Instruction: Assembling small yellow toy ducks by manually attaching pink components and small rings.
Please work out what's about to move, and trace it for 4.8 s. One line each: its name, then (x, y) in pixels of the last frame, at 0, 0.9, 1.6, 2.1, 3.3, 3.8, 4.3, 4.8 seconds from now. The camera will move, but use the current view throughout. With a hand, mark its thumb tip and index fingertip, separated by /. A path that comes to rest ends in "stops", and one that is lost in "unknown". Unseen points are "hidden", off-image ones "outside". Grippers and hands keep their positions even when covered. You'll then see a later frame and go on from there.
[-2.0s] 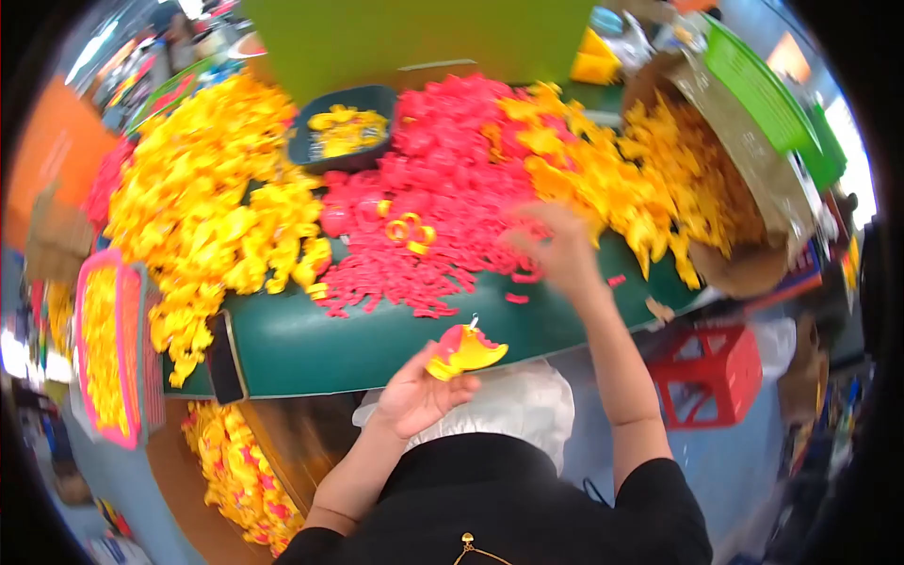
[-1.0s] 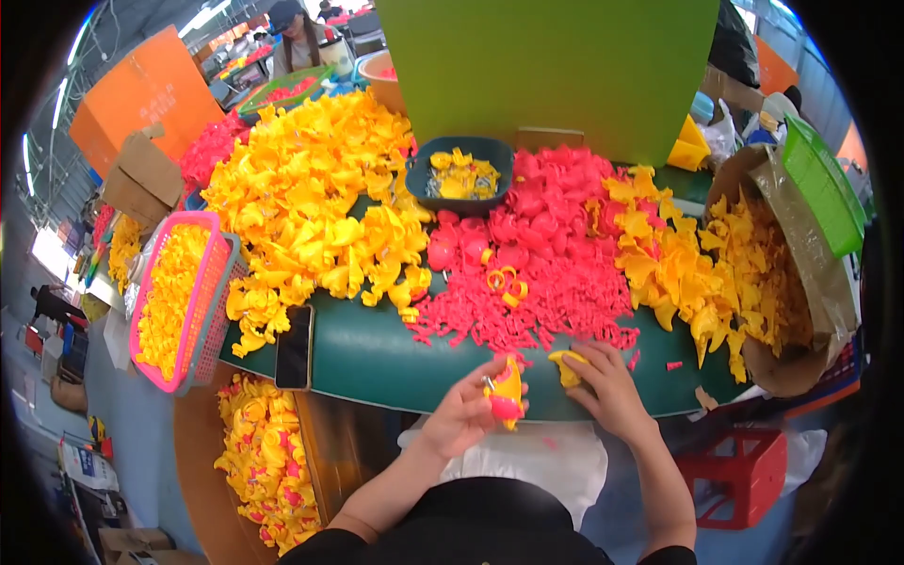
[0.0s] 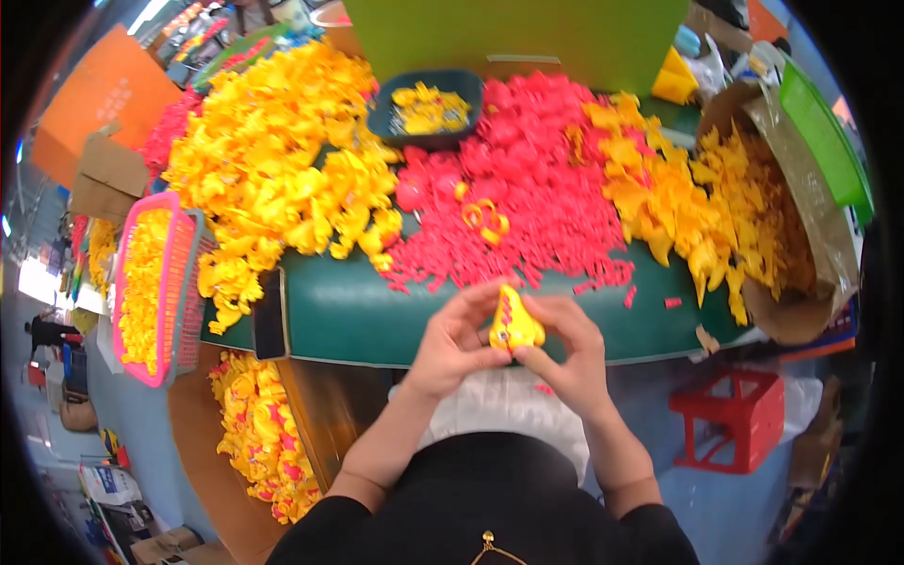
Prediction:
yellow duck body with pink parts: (501, 323) (505, 335) (516, 325) (503, 324) (485, 327) (485, 343) (489, 340) (497, 327)
yellow duck cover shell: (521, 322) (512, 312) (519, 301) (509, 302) (501, 318) (499, 336) (505, 331) (512, 312)
left hand: (508, 363)/(501, 281) (511, 350)/(496, 304) (499, 337)/(508, 281) (499, 346)/(487, 277) (489, 335)/(487, 282) (491, 352)/(494, 300) (499, 352)/(498, 299) (503, 343)/(496, 292)
right hand: (517, 351)/(521, 304) (530, 348)/(530, 304) (525, 347)/(538, 306) (509, 353)/(522, 301) (505, 353)/(498, 293) (514, 372)/(492, 310) (513, 355)/(502, 307) (523, 334)/(522, 298)

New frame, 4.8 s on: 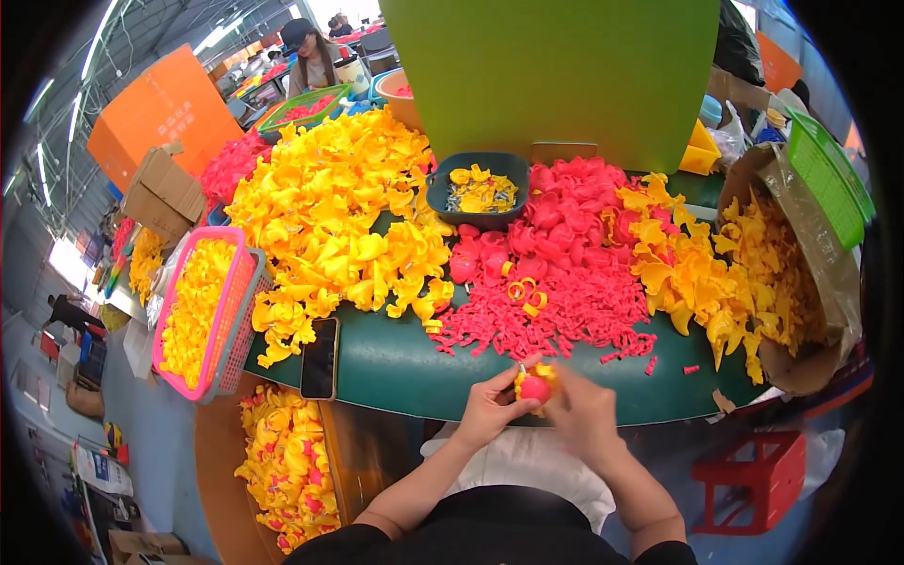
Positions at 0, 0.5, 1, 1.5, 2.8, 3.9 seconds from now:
yellow duck body with pink parts: (531, 388) (500, 371) (509, 365) (525, 381) (519, 377) (470, 369)
yellow duck cover shell: (545, 376) (571, 391) (553, 377) (548, 376) (526, 360) (488, 365)
left hand: (535, 404)/(532, 358) (481, 369)/(500, 337) (502, 386)/(500, 326) (532, 417)/(520, 340) (516, 398)/(508, 350) (443, 366)/(466, 338)
right hand: (553, 395)/(555, 363) (591, 400)/(583, 387) (559, 402)/(562, 368) (536, 405)/(550, 355) (539, 401)/(546, 365) (547, 321)/(552, 308)

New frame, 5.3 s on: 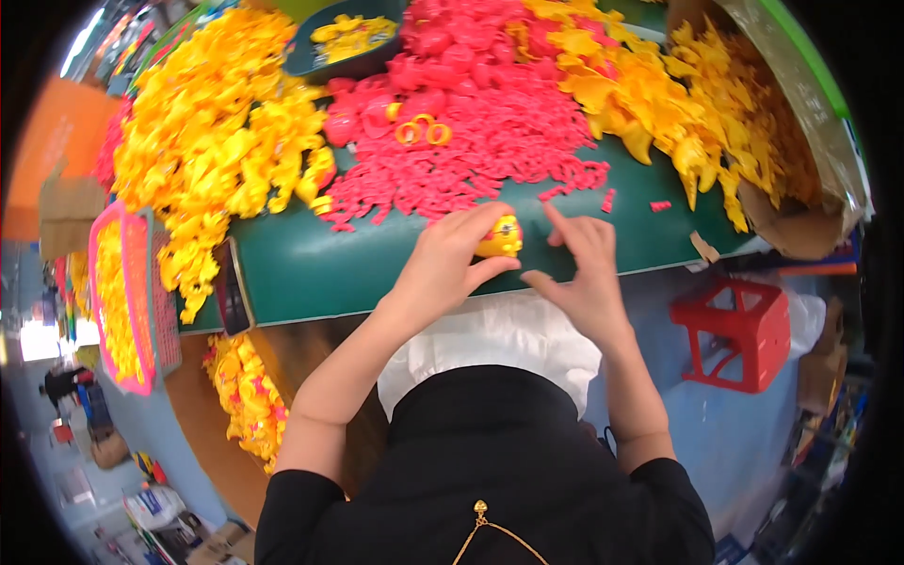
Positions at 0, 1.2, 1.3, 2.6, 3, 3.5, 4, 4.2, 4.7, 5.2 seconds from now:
yellow duck body shell: (314, 191) (295, 198) (287, 200) (415, 247) (401, 245) (448, 281) (509, 253) (517, 260) (516, 264) (516, 279)
small pink strip: hidden (443, 223) (443, 223) (433, 231) (421, 239) (463, 290) (511, 279) (514, 285) (522, 291) (518, 304)
small metal pin: hidden hidden hidden hidden hidden hidden (549, 242) (533, 253) (547, 272) (536, 294)
left hand: (512, 264)/(503, 211) (316, 217)/(294, 193) (305, 215)/(287, 194) (430, 271)/(425, 255) (402, 275)/(410, 256) (455, 298)/(449, 281) (494, 287)/(504, 271) (499, 292)/(507, 279) (499, 297)/(510, 281) (494, 305)/(506, 293)
right hand: (536, 277)/(543, 208) (460, 229)/(460, 218) (460, 226)/(460, 216) (445, 239)/(443, 228) (419, 216)/(420, 207) (364, 139)/(371, 132) (557, 244)/(552, 236) (541, 255)/(538, 252) (552, 273)/(550, 272) (541, 288)/(538, 296)

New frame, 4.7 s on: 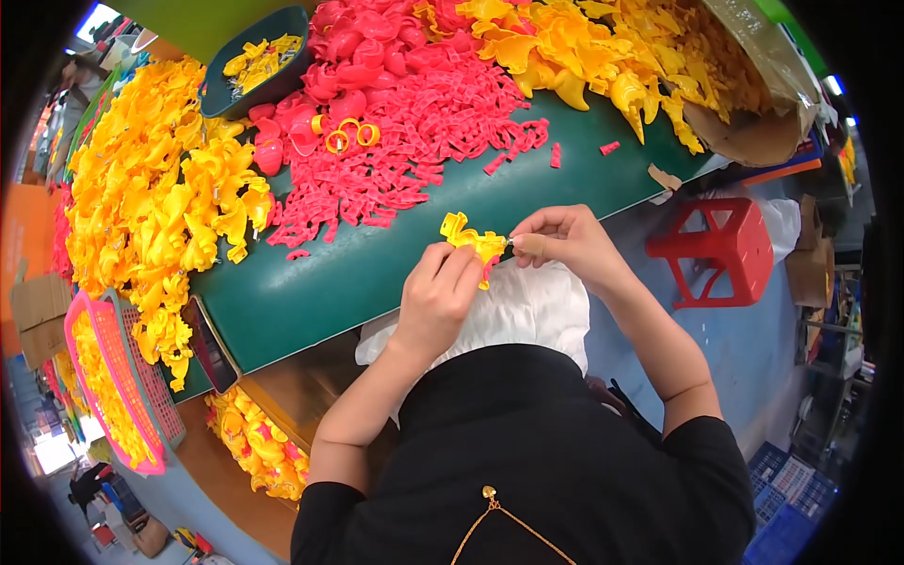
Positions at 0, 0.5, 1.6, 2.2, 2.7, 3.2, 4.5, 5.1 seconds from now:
yellow duck body shell: (475, 243) (474, 258) (463, 250) (441, 245) (455, 238) (449, 240) (448, 238) (483, 305)
small pink strip: (489, 267) (489, 281) (475, 268) (454, 266) (467, 255) (465, 262) hidden hidden
small metal pin: (508, 242) (503, 266) (499, 252) (476, 243) (487, 239) (486, 250) hidden hidden
yellow duck cover shell: hidden hidden (565, 87) (541, 131) stops
pink dome piece: hidden hidden hidden hidden hidden (500, 170) (460, 227) (478, 277)
left hand: (468, 279)/(474, 261) (465, 289)/(473, 274) (463, 282)/(465, 264) (440, 276)/(443, 259) (452, 271)/(456, 255) (445, 281)/(449, 263) (449, 280)/(454, 256) (422, 257)/(502, 269)
right hand: (514, 241)/(512, 241) (507, 259)/(507, 267) (550, 99)/(574, 82) (401, 51)/(384, 48) (419, 38)/(418, 29) (488, 174)/(481, 153) (462, 228)/(468, 219) (492, 273)/(475, 249)

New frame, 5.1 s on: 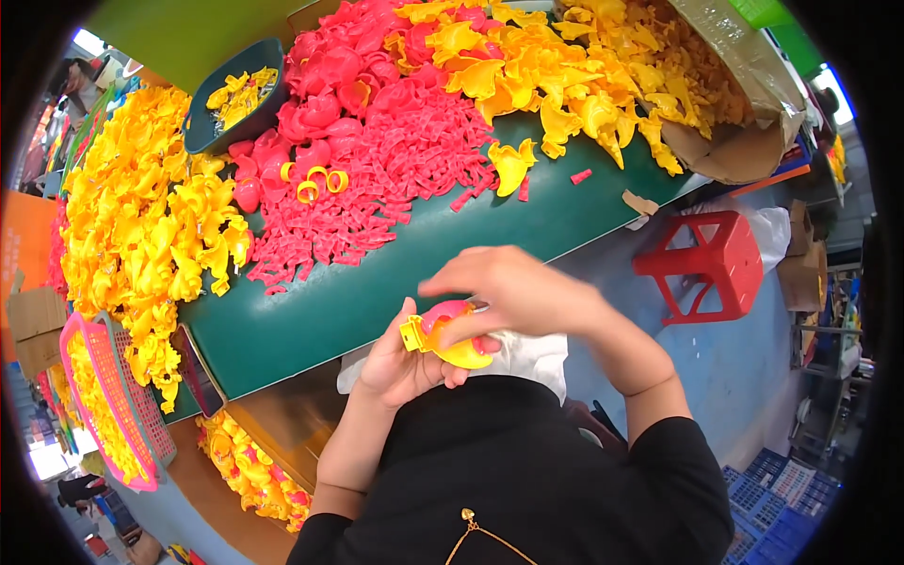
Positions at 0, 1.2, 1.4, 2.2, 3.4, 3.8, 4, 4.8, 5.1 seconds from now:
small yellow ring: (338, 181) (338, 181) (338, 181) (338, 181) (342, 180) (406, 279) (394, 287) hidden hidden
yellow duck body shell: (452, 340) (425, 284) (429, 287) (432, 299) (463, 255) (449, 247) (419, 263) (392, 289) (221, 456)
small metal pin: hidden (401, 289) (413, 300) (430, 310) (488, 228) (479, 218) (448, 233) (402, 272) hidden
yellow duck cover shell: (511, 165) (482, 242) (460, 272) (444, 297) (458, 270) (446, 258) (412, 273) (385, 308) hidden
left hand: (393, 293)/(470, 305) (422, 315)/(406, 243) (435, 327)/(409, 249) (440, 335)/(418, 253) (344, 190)/(336, 170) (405, 295)/(395, 272) (403, 300)/(387, 275) (383, 314)/(368, 284) (230, 447)/(215, 436)
right hand: (460, 310)/(443, 287) (478, 263)/(490, 214) (466, 297)/(459, 241) (452, 324)/(444, 270) (453, 290)/(463, 224) (436, 278)/(445, 216) (410, 296)/(415, 237) (401, 310)/(376, 268) (360, 301)/(338, 272)

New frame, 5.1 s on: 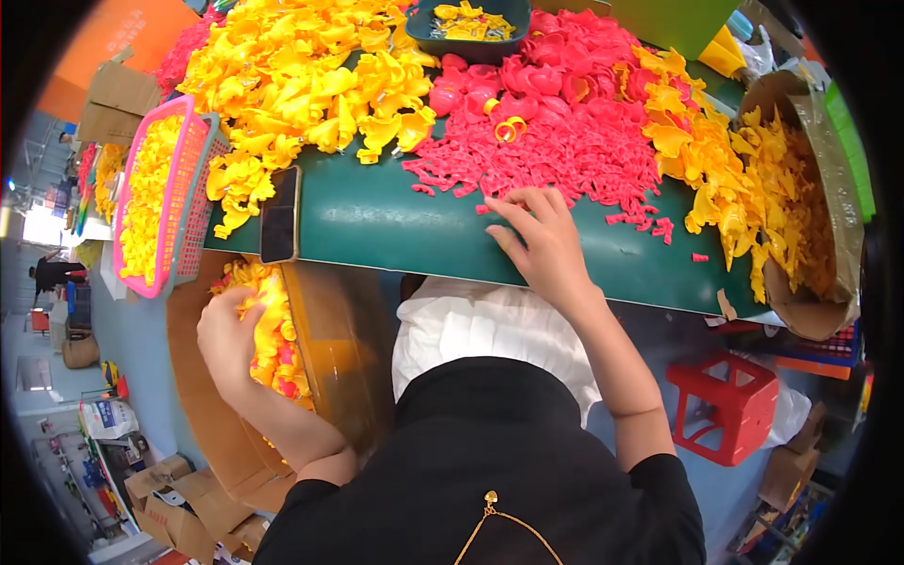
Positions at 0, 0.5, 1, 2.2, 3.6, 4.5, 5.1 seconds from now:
yellow duck body shell: (377, 134) (348, 132) (520, 255) (521, 261) (573, 289) (552, 266) (547, 260)
small pink strip: (483, 209) (506, 281) (531, 249) (538, 267) (575, 314) (553, 290) (549, 284)
small metal pin: hidden hidden hidden hidden (591, 307) (572, 290) (569, 282)
left hand: (266, 302)/(258, 284) (384, 156)/(378, 144) (508, 285)/(512, 275) (535, 292)/(523, 274) (556, 310)/(561, 306) (526, 292)/(542, 283) (525, 287)/(540, 275)
right hand: (493, 245)/(493, 210) (522, 300)/(509, 280) (541, 257)/(543, 248) (537, 114)/(532, 108) (592, 311)/(594, 308) (610, 108)/(604, 99) (616, 101)/(617, 96)

